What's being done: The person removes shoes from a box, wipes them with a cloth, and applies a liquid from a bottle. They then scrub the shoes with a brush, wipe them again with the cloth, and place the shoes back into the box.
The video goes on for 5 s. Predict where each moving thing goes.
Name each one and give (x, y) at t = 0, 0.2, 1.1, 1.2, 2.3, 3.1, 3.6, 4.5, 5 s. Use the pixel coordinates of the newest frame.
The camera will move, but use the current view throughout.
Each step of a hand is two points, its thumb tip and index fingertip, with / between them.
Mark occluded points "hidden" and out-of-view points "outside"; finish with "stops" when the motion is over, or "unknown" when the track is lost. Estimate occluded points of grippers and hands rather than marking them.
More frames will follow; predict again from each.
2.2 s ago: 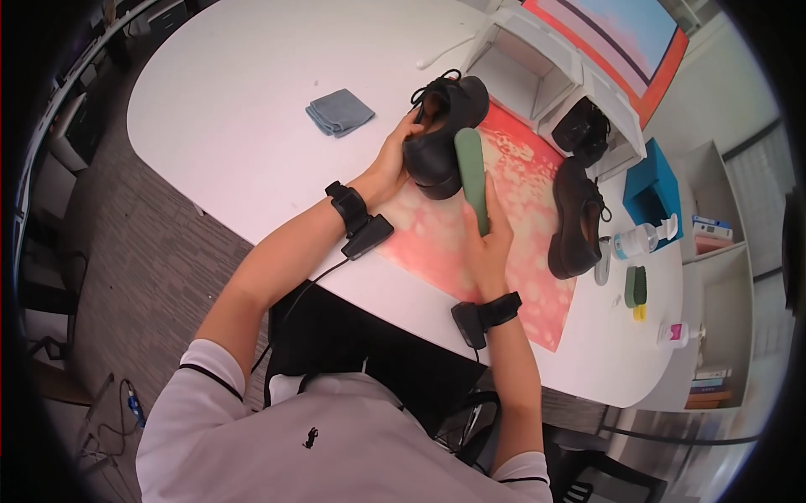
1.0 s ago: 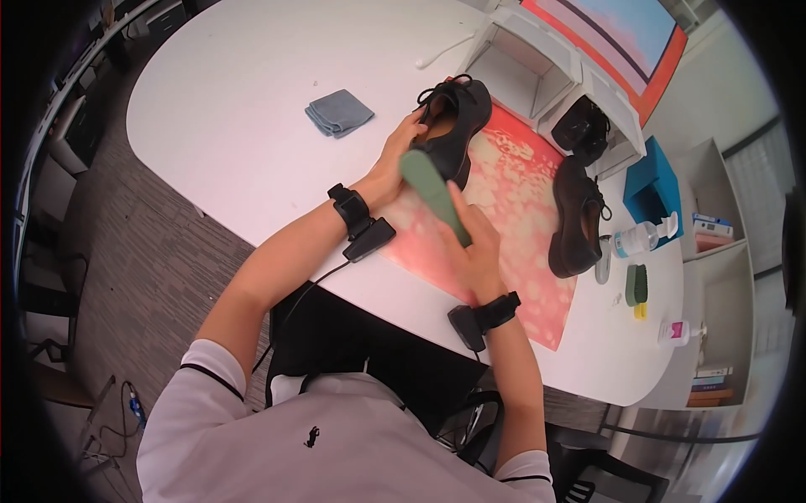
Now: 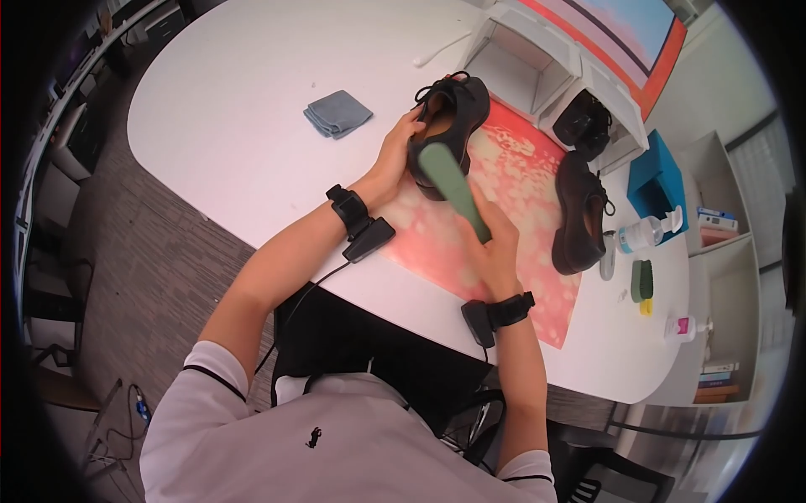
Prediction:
green long-handled shoe brush: (453, 189) (430, 213) (445, 200) (448, 215) (480, 203) (462, 197) (464, 196) (491, 185) (498, 188)
right hand: (458, 222)/(473, 179) (448, 238)/(447, 198) (462, 228)/(465, 192) (466, 236)/(466, 203) (486, 230)/(490, 197) (468, 226)/(475, 190) (469, 225)/(475, 192) (491, 212)/(505, 187) (497, 213)/(509, 191)

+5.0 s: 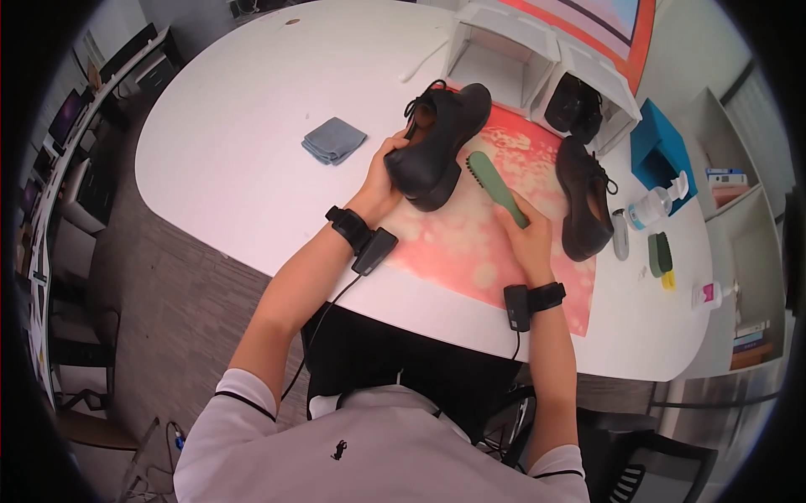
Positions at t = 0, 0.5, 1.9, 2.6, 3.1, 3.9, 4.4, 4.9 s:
black leather shoe: (437, 145) (439, 147) (434, 138) (408, 120) (417, 119) (415, 114) (406, 115) (406, 115)
green long-handled shoe brush: (495, 186) (511, 178) (520, 177) (519, 176) (519, 177) (519, 177) (522, 180) (508, 172)
left hand: (404, 138)/(422, 128) (409, 141)/(430, 127) (406, 132)/(422, 116) (393, 112)/(393, 101) (422, 158)/(410, 130) (414, 151)/(404, 125) (529, 192)/(549, 165) (597, 234)/(606, 206)
right hand: (499, 211)/(507, 188) (506, 204)/(516, 185) (519, 202)/(525, 186) stops

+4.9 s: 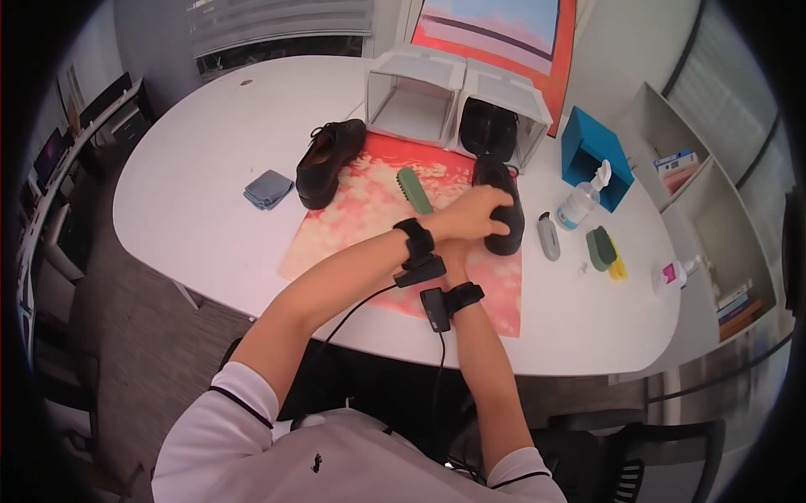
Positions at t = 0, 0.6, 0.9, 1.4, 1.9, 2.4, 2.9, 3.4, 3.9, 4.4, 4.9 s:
black leather shoe: (499, 205) (387, 196) (374, 191) (374, 191) (374, 191) (382, 196) (404, 196) (392, 194) (369, 188) (368, 190) (377, 198)
green long-handled shoe brush: (417, 196) (450, 191) (443, 194) (442, 195) (440, 195) (432, 183) (456, 200) (444, 195) (449, 180) (406, 207) (412, 193)
left hand: (503, 234)/(509, 206) (360, 234)/(367, 210) (406, 267)/(431, 247) (470, 350)/(490, 341) (396, 179)/(405, 162) (357, 174)/(374, 171) (383, 185)/(391, 184) (372, 181)/(390, 187) (367, 177)/(369, 170) (368, 179)/(370, 176) (371, 182)/(380, 182)
right hand: (426, 221)/(435, 210) (447, 209)/(454, 203) (439, 211)/(446, 207) (439, 211)/(449, 207) (437, 213)/(447, 208) (423, 208)/(429, 202) (428, 227)/(430, 227) (415, 227)/(409, 215) (446, 200)/(445, 191) (415, 220)/(421, 205) (407, 223)/(414, 232)

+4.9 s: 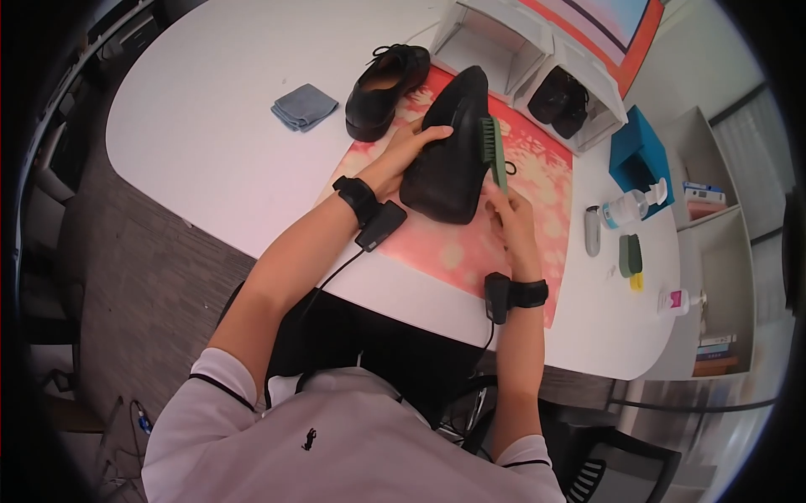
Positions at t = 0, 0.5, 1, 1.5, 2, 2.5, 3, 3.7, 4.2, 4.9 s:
black leather shoe: (452, 150) (500, 167) (503, 164) (480, 146) (465, 146) (469, 151) stops
green long-handled shoe brush: (496, 157) (543, 178) (527, 175) (549, 160) (497, 158) (507, 164) (490, 161) (454, 169) (484, 181) (486, 176)
left hand: (449, 130)/(451, 129) (457, 127)/(464, 120) (452, 190)/(475, 125) (451, 163)/(423, 96) (424, 111)/(422, 88) (420, 107)/(428, 102) stops
right hand: (483, 190)/(485, 201) (486, 184)/(500, 198) (488, 183)/(487, 188) (530, 176)/(524, 177) (496, 178)/(492, 189) (505, 181)/(511, 187) (487, 187)/(498, 159) (463, 194)/(468, 164) (494, 210)/(497, 178) (490, 205)/(496, 173)

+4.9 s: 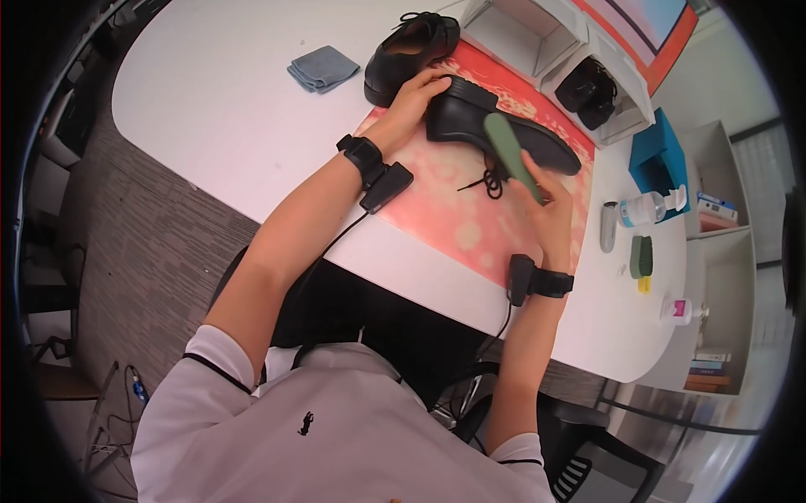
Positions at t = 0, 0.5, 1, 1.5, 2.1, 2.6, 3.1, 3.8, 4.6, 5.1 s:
green long-handled shoe brush: (511, 156) (498, 156) (483, 151) (458, 142) (454, 147) (471, 122) (483, 126) (515, 133) (536, 146) (547, 150)
right hand: (512, 187)/(522, 154) (501, 187)/(510, 153) (485, 182)/(495, 147) (470, 172)/(474, 136) (467, 180)/(467, 145) (472, 151)/(485, 118) (482, 155)/(495, 124) (510, 156)/(526, 131) (532, 169)/(546, 148) (544, 170)/(558, 152)

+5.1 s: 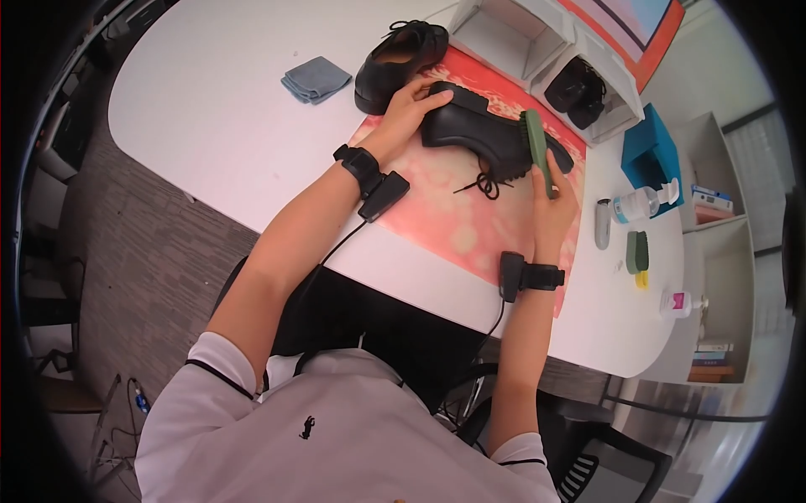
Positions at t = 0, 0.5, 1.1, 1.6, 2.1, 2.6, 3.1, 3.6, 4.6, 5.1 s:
green long-handled shoe brush: (538, 151) (535, 151) (524, 149) (555, 148) (544, 156) (542, 158) (535, 154) (555, 153) (539, 152) (536, 153)
right hand: (535, 171)/(549, 152) (532, 172)/(544, 152) (520, 173)/(532, 148) (544, 168)/(562, 150) (532, 176)/(545, 163) (529, 174)/(552, 154) (523, 171)/(544, 150) (544, 167)/(563, 146) (533, 170)/(550, 149) (528, 173)/(545, 150)

